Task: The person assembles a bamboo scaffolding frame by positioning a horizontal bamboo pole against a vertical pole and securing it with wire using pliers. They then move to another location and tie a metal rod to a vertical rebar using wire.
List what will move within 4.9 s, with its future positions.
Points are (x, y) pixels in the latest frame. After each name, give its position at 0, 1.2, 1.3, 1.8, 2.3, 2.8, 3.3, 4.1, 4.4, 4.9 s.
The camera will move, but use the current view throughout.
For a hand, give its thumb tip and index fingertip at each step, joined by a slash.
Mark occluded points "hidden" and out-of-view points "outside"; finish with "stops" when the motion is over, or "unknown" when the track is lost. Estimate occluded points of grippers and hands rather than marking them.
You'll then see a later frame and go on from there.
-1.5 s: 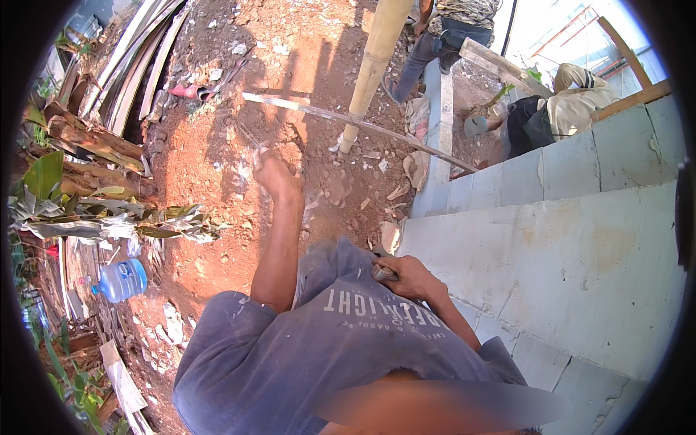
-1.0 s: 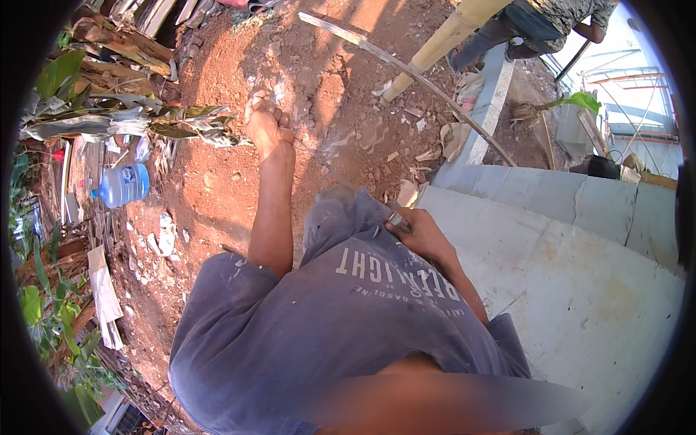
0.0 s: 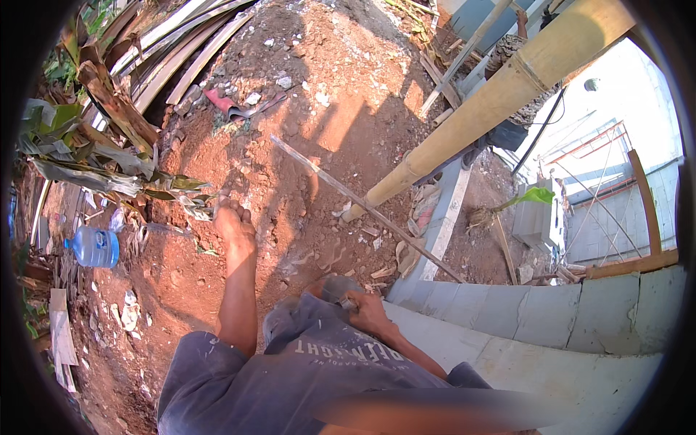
long metal pliers: (350, 304) (361, 295) (359, 296) (359, 300) (361, 283) (369, 281) (365, 277) (368, 298) (366, 289) (361, 292)
thin tie wire: hidden (294, 217) (299, 219) (304, 216) (309, 212) (328, 204) (334, 220) (333, 241) (334, 238) hidden
left hand: (224, 197)/(227, 190) (285, 190)/(283, 192) (290, 194)/(288, 196) (311, 218)/(311, 218) (316, 220)/(320, 217) (333, 216)/(333, 214) (330, 211)/(330, 212) (330, 230)/(331, 231) (323, 226)/(325, 227) (309, 236)/(312, 233)
right hand: (350, 312)/(340, 298) (337, 284)/(343, 288) (337, 282)/(340, 291) (337, 280)/(340, 282) (344, 259)/(347, 264) (355, 257)/(358, 261) (351, 253)/(352, 259) (354, 272)/(358, 279) (354, 262)/(358, 269) (338, 272)/(344, 283)

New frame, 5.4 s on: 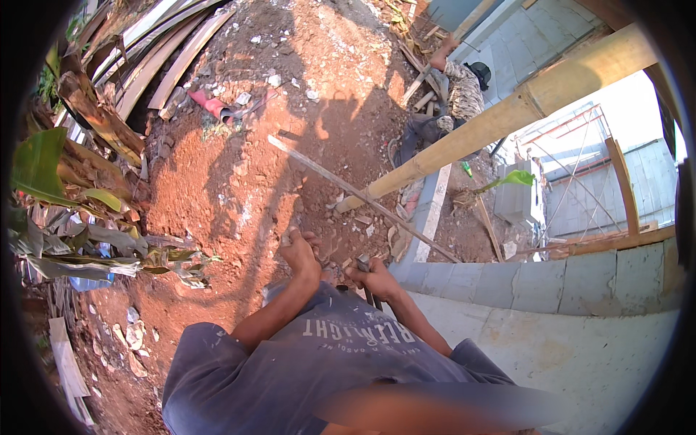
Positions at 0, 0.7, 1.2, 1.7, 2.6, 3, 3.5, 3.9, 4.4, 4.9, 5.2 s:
long metal pliers: (368, 283) (393, 277) (406, 286) (419, 291) (413, 299) (422, 299) (414, 310) (404, 315) (430, 357) (439, 332) (434, 320)
thin tie wire: hidden hidden hidden (343, 234) (330, 231) (357, 229) (364, 232) (355, 237) (405, 266) (466, 243) (472, 246)
left hand: (297, 228)/(302, 228) (334, 224)/(325, 236) (333, 227)/(321, 230) (323, 216)/(315, 216) (303, 198)/(285, 196) (305, 175)/(284, 176) (325, 182)/(306, 187) (329, 173)/(316, 180) (405, 219)/(397, 210) (468, 186)/(461, 179) (494, 192)/(489, 188)
right hand: (347, 271)/(353, 278) (387, 261)/(388, 267) (398, 267)/(398, 272) (389, 277)/(398, 280) (389, 285)/(394, 286) (423, 280)/(417, 283) (413, 289)/(410, 294) (400, 317)/(399, 319) (446, 347)/(438, 348) (447, 311)/(443, 315) (441, 304)/(438, 308)

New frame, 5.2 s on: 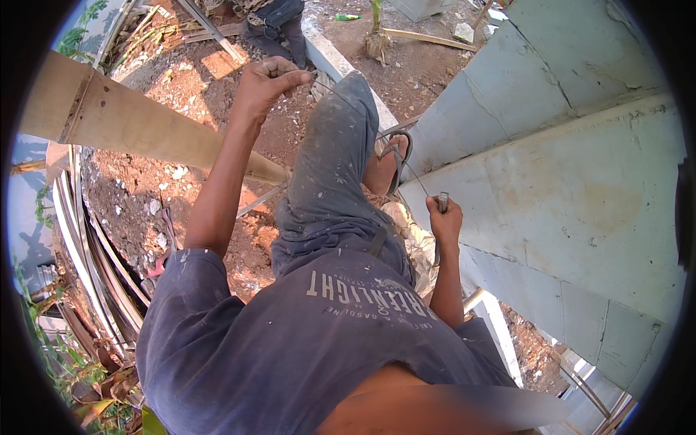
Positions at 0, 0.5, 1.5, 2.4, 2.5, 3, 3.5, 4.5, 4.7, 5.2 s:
long metal pliers: (440, 220) (430, 227) (560, 131) (567, 124) (555, 114) (554, 113) (551, 97) (534, 83) (527, 95) (530, 108)
thin tie wire: (381, 133) (425, 119) hidden hidden hidden hidden hidden hidden hidden hidden
left hand: (310, 78)/(301, 81) (415, 39)/(402, 40) (365, 47)/(359, 52) (335, 56)/(329, 62) (330, 61)/(325, 68) (325, 64)/(319, 72) (321, 55)/(315, 62) (289, 38)/(283, 44) (276, 39)/(270, 46) (259, 39)/(256, 45)
right hand: (430, 201)/(435, 202) (424, 202)/(424, 209) (597, 112)/(601, 141) (588, 98)/(602, 133) (585, 82)/(602, 127) (574, 85)/(602, 137) (566, 71)/(593, 121) (559, 59)/(589, 100) (553, 59)/(586, 99) (558, 65)/(591, 115)

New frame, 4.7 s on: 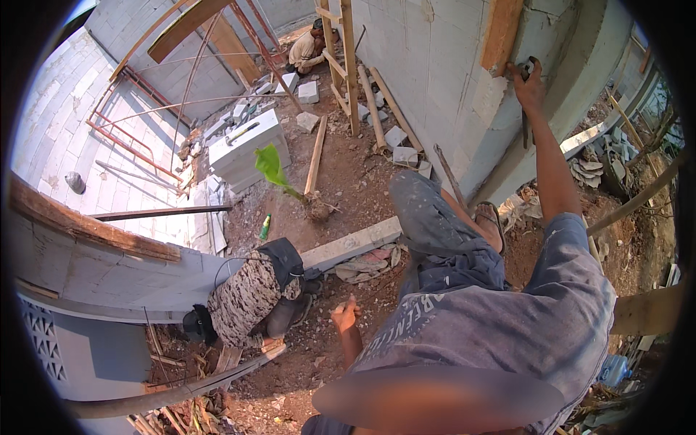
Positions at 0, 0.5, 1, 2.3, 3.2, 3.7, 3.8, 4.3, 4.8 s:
long metal pliers: (525, 98) (519, 97) (444, 149) (346, 263) (298, 375) (323, 357) (323, 354) (358, 341) (379, 320)
left hand: (352, 296)/(354, 305) (357, 314)/(360, 318) (341, 310)/(351, 311) (368, 347)/(371, 336) (322, 403)/(323, 392) (325, 376)/(329, 362) (330, 375)/(332, 360) (377, 375)/(364, 367) (400, 348)/(386, 342)
right hand: (508, 65)/(530, 59) (501, 61)/(526, 57) (431, 104)/(428, 110) (347, 269)/(340, 275) (299, 364)/(293, 372) (318, 343)/(316, 359) (320, 339)/(318, 353) (305, 353)/(307, 360) (325, 317)/(324, 324)

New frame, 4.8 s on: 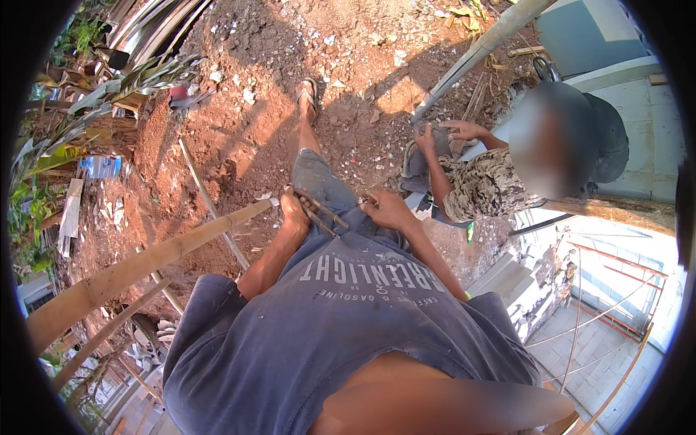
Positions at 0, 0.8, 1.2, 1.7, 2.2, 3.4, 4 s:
long metal pliers: (315, 210) (321, 212) (328, 203) (330, 202) (329, 213) outside outside
left hand: (287, 187)/(302, 190) (290, 191)/(305, 195) (294, 187)/(309, 186) (294, 188)/(309, 184) (295, 195)/(312, 196) outside outside
right hand: (364, 208)/(365, 194) (374, 221)/(376, 209) (380, 216)/(378, 206) stops

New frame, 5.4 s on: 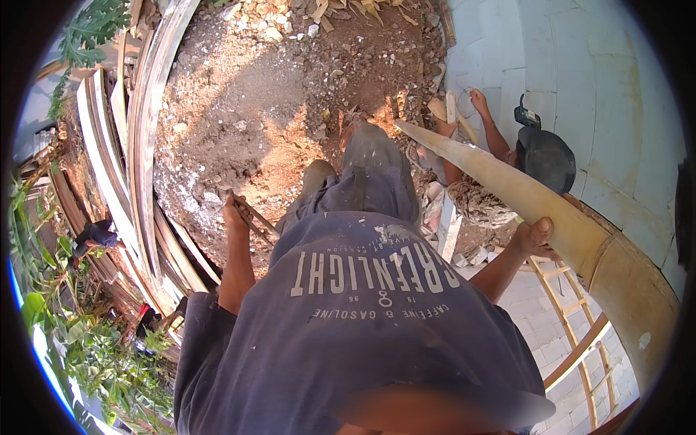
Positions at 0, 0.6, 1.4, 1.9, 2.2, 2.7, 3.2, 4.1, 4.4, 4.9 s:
long metal pliers: (251, 217) (295, 119) (298, 89) (301, 80) (301, 63) outside outside outside outside outside
left hand: (229, 196)/(240, 201) (296, 84)/(302, 101) (310, 52)/(310, 73) (316, 42)/(318, 60) (312, 29)/(319, 46) outside outside outside outside outside
right hand: (540, 203)/(566, 206) (523, 250)/(564, 234) (503, 249)/(546, 226) (495, 254)/(539, 230) (500, 258)/(546, 228) (514, 262)/(545, 245) (511, 192)/(510, 222) (581, 190)/(567, 229) (599, 43)/(615, 64) (599, 38)/(616, 61)

